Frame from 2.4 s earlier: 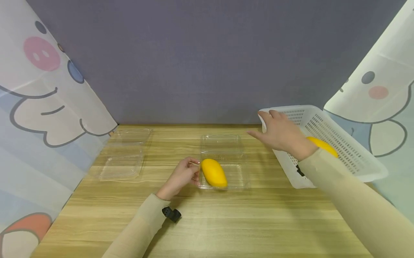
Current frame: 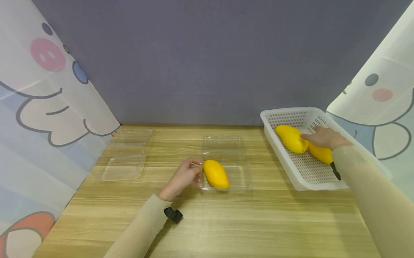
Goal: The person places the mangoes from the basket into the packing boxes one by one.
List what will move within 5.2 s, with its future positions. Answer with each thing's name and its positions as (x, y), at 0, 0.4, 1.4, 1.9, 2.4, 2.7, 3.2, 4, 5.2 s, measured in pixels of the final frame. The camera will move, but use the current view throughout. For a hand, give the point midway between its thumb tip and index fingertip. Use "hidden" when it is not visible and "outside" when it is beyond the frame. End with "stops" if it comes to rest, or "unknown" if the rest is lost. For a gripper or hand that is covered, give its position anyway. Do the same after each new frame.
yellow mango: (322, 153) hidden hidden hidden hidden (316, 142) (312, 137) (301, 135) (284, 139)

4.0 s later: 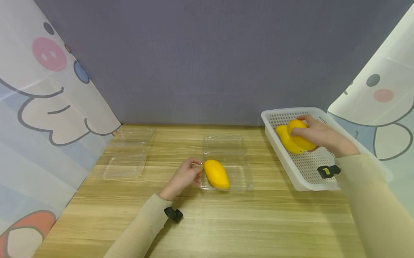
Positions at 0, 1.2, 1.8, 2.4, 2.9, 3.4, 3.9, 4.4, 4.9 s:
yellow mango: (301, 135) (285, 139) (274, 145) (265, 149) (259, 153) (255, 156) (250, 158) (245, 160) (241, 162)
right hand: (298, 126) (281, 128) (270, 134) (261, 139) (254, 143) (250, 146) (246, 149) (242, 152) (237, 154)

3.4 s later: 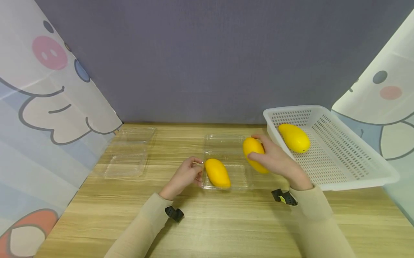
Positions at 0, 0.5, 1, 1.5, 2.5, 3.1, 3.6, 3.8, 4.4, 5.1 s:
yellow mango: (256, 156) (251, 158) (247, 159) (242, 161) (237, 166) (234, 169) (236, 171) stops
right hand: (251, 146) (247, 148) (243, 151) (238, 154) (231, 159) (230, 163) (230, 165) (230, 166) (231, 167) (234, 172)

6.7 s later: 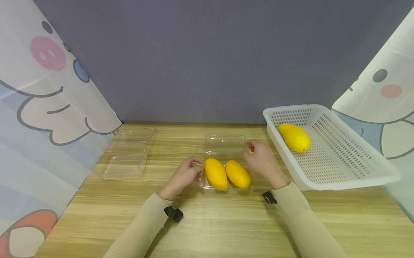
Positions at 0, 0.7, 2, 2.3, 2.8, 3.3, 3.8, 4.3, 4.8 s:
right hand: (245, 148) (249, 150) (249, 147) (249, 145) (251, 141) (254, 135) (258, 133) (256, 141) (254, 152)

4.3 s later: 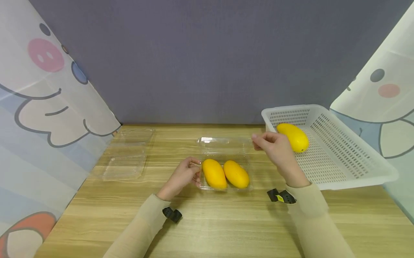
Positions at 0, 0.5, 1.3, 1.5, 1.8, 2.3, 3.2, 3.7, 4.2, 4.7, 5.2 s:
right hand: (255, 141) (253, 152) (250, 164) (250, 164) (252, 166) (253, 169) (254, 187) (254, 193) stops

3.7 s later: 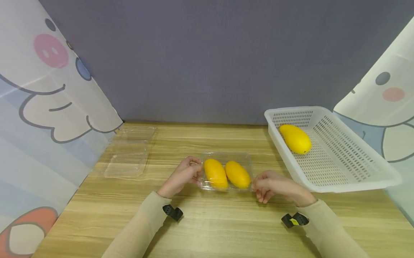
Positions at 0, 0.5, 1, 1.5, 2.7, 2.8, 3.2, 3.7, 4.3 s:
left hand: (200, 169) (200, 168) (201, 167) (201, 169) (198, 184) stops
right hand: (255, 194) (255, 194) (256, 193) (257, 192) (255, 189) (254, 189) (255, 188) (255, 187) (256, 182)

